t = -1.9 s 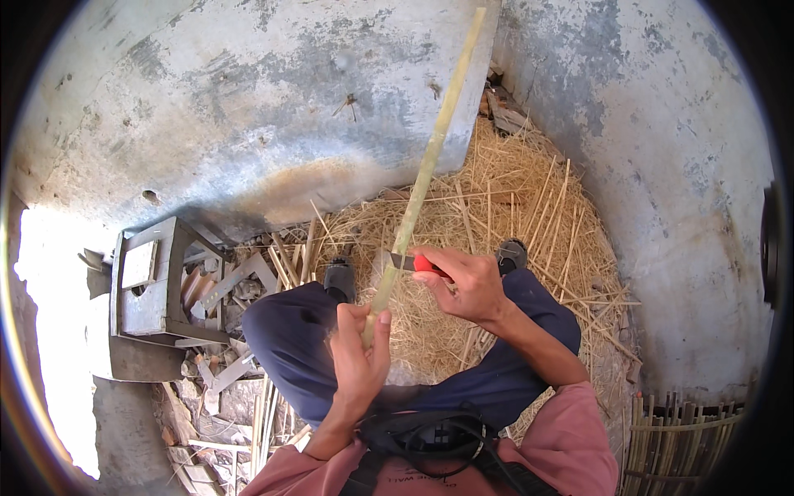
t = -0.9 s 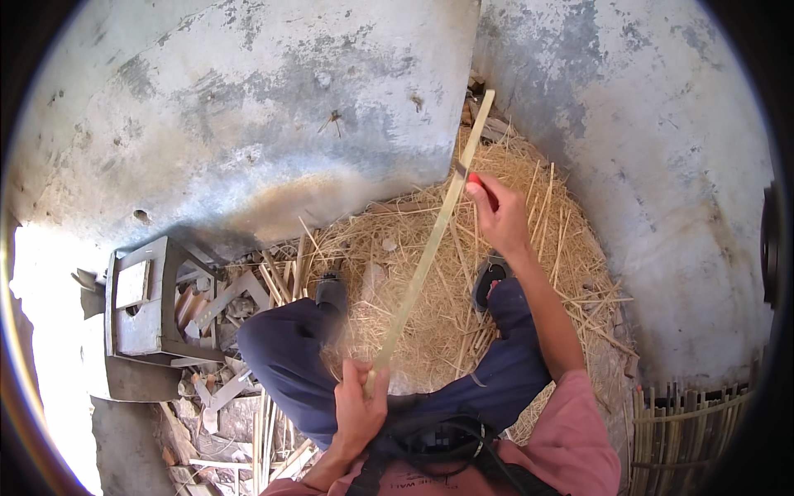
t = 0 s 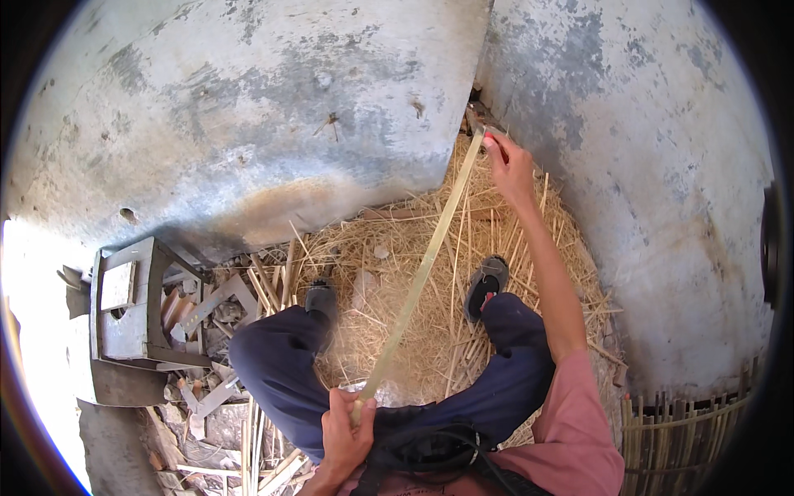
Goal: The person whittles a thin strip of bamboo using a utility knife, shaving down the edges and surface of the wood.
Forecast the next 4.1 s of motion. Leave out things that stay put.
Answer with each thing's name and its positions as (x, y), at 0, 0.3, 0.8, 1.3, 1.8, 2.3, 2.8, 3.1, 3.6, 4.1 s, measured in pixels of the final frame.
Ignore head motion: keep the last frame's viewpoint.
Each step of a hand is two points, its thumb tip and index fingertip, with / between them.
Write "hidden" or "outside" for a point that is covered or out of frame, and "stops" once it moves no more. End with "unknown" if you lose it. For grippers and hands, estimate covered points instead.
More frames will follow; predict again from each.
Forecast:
long thin bamboo strip: (421, 279) (389, 273) (386, 249) (441, 264) (459, 254) (445, 250) (434, 235) stops
red utility knife: (488, 136) (516, 149) (491, 221) (488, 234) (501, 227) (502, 228) (425, 339) (417, 343) stops
left hand: (373, 403)/(356, 401) (350, 394)/(335, 393) (338, 360)/(358, 363) (371, 350)/(395, 366) (390, 348)/(406, 357) (403, 354)/(391, 343) (413, 357)/(392, 334) (422, 355)/(396, 321) (424, 359)/(395, 326) (413, 353)/(394, 326)
right hand: (489, 136)/(490, 134) (514, 145)/(516, 148) (486, 200)/(469, 205) (462, 237)/(453, 223) (473, 232)/(466, 217) (499, 224)/(479, 219) (417, 354)/(411, 333) stops

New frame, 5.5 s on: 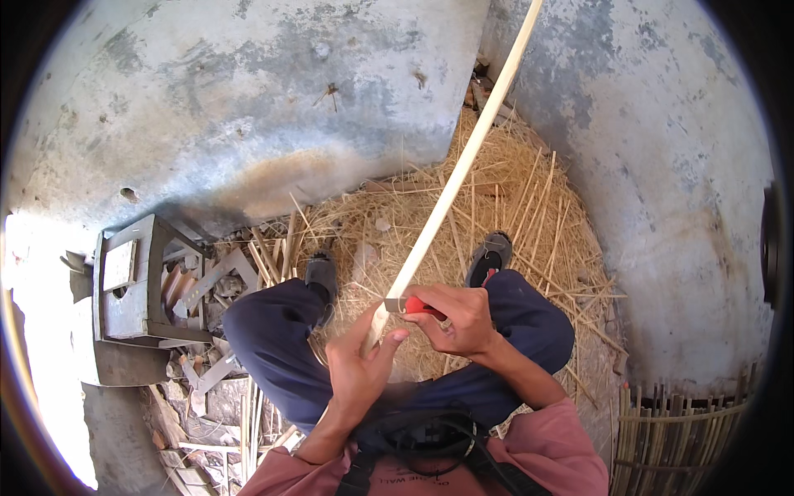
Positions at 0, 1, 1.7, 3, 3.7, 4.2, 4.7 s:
long thin bamboo strip: (442, 207) (442, 246) (458, 216) (454, 210) (465, 210) (472, 209) (470, 219)
red utility knife: (414, 305) (513, 228) (417, 329) (418, 320) (421, 323) (431, 317) (455, 288)
left hand: (405, 329)/(382, 303) (375, 350)/(361, 332) (416, 347)/(390, 299) (410, 329)/(394, 313) (413, 337)/(395, 318) (412, 347)/(394, 317) (400, 361)/(388, 340)
right hand: (408, 315)/(408, 292) (496, 240)/(498, 217) (407, 341)/(409, 322) (407, 329)/(412, 310) (411, 331)/(416, 310) (421, 325)/(430, 304) (444, 295)/(452, 274)

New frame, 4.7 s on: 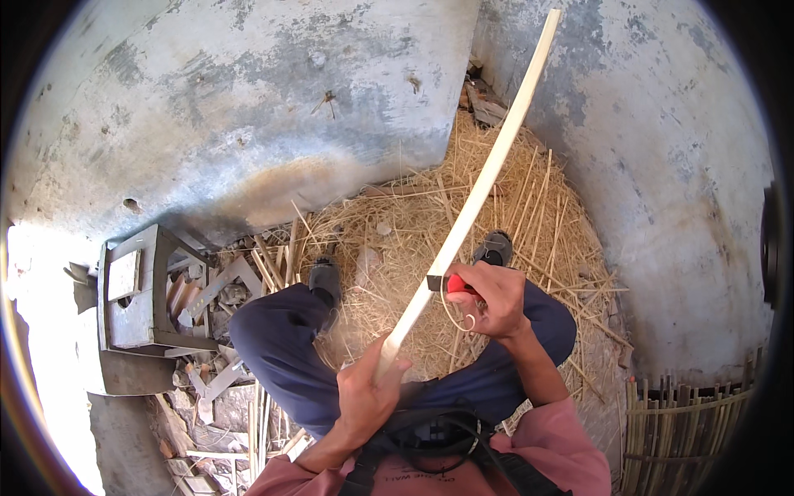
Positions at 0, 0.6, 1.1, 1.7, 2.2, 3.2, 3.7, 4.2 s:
long thin bamboo strip: (468, 217) (467, 243) (414, 224) (412, 200) (444, 216) (432, 225) stops
red utility knife: (455, 284) (531, 179) (447, 279) (432, 297) (417, 313) (414, 300) stops
left hand: (404, 358)/(392, 338) (400, 378)/(388, 358) (374, 350)/(359, 326) (409, 334)/(364, 306) (421, 336)/(375, 318) (406, 314)/(372, 313) (398, 315)/(369, 314) (395, 318)/(367, 317)
right hand: (445, 291)/(452, 271) (524, 186)/(523, 172) (453, 281)/(455, 275) (425, 308)/(426, 293) (410, 330)/(406, 305) (405, 310)/(411, 290) (406, 306)/(414, 289) (407, 304)/(417, 288)

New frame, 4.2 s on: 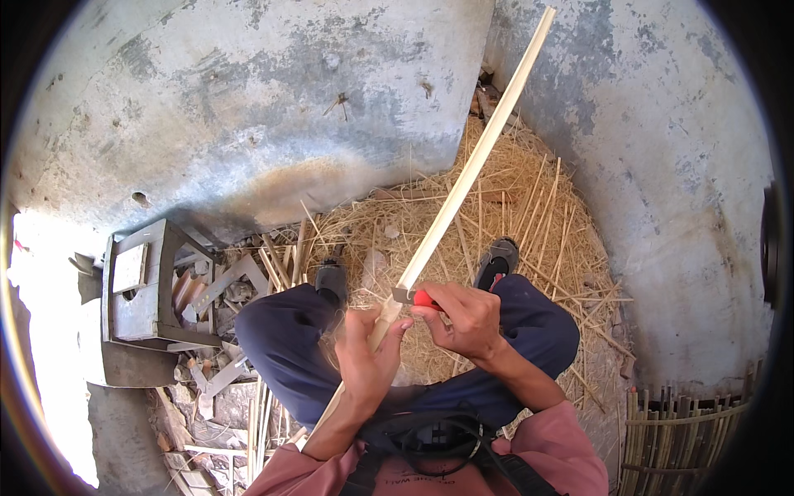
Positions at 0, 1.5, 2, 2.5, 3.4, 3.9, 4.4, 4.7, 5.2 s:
long thin bamboo strip: (437, 231) (399, 246) (400, 223) (402, 215) (402, 212) (397, 210) (400, 211) (398, 210) (400, 218)
red utility knife: (422, 298) (460, 273) (453, 224) (401, 301) (397, 302) (393, 296) (395, 290) stops
left hand: (402, 320)/(375, 318) (364, 335)/(355, 337) (365, 310)/(387, 327) (395, 322)/(382, 304) (404, 313)/(385, 309) (396, 308)/(382, 304) (394, 302)/(383, 297) (396, 299)/(381, 289) (385, 300)/(377, 286)
right hand: (415, 306)/(425, 291) (459, 280)/(461, 271) (449, 239)/(445, 224) (403, 315)/(399, 296) (402, 314)/(394, 297) (394, 310)/(394, 292) (395, 304)/(397, 284) (397, 295)/(398, 280) (399, 295)/(401, 278)

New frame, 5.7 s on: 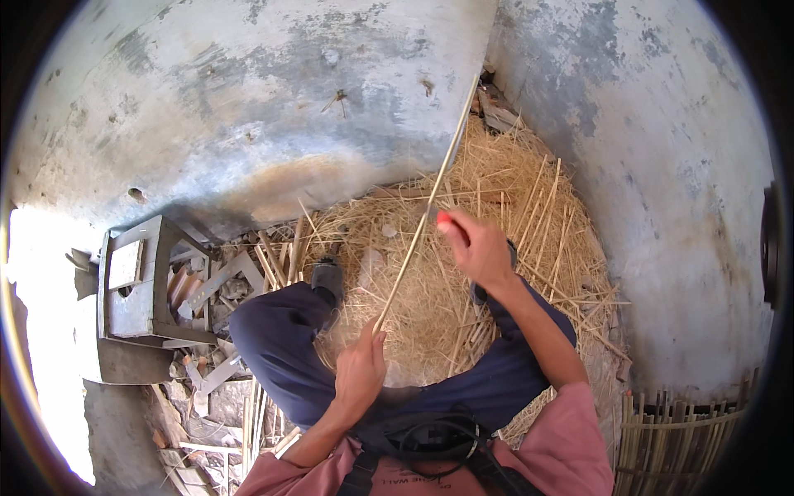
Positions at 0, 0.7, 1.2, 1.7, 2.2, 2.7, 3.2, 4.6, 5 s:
long thin bamboo strip: (417, 238) (402, 274) (416, 214) (439, 213) (448, 214) (432, 211) (422, 205) (432, 231) (429, 258)
red utility knife: (444, 219) (498, 183) (414, 282) (412, 303) (414, 308) (409, 301) (407, 292) (459, 222) (516, 164)
left hand: (383, 337)/(377, 319) (365, 337)/(362, 327) (391, 313)/(375, 304) (413, 317)/(393, 305) (421, 322)/(400, 304) (414, 311)/(390, 307) (408, 302)/(386, 308) (394, 351)/(371, 354) (378, 379)/(360, 381)
right hand: (442, 225)/(446, 216) (494, 188)/(496, 184) (409, 293)/(413, 281) (405, 315)/(408, 300) (409, 321)/(407, 303) (408, 311)/(404, 290) (406, 303)/(403, 283) (455, 228)/(456, 217) (511, 167)/(503, 163)

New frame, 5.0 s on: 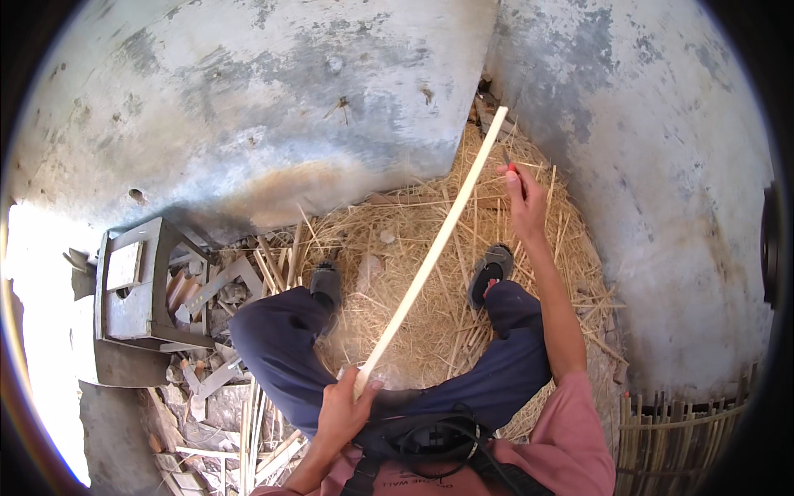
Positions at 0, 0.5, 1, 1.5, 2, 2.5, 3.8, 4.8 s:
long thin bamboo strip: (429, 260) (396, 214) (427, 210) (434, 210) (425, 208) (424, 204) (412, 207) (415, 214)
red utility knife: (512, 170) (436, 246) (401, 310) (406, 314) (406, 309) (406, 305) (402, 293) (413, 269)
left hand: (379, 379)/(361, 382) (365, 332)/(355, 338) (408, 329)/(367, 306) (409, 327)/(370, 307) (408, 318)/(371, 307) (406, 313)/(371, 306) (395, 304)/(366, 306) (388, 310)/(365, 314)
right hand: (508, 173)/(500, 169) (434, 256)/(438, 251) (397, 323)/(399, 308) (400, 326)/(400, 311) (400, 321)/(401, 310) (399, 315)/(402, 306) (393, 307)/(400, 291) (408, 279)/(413, 266)

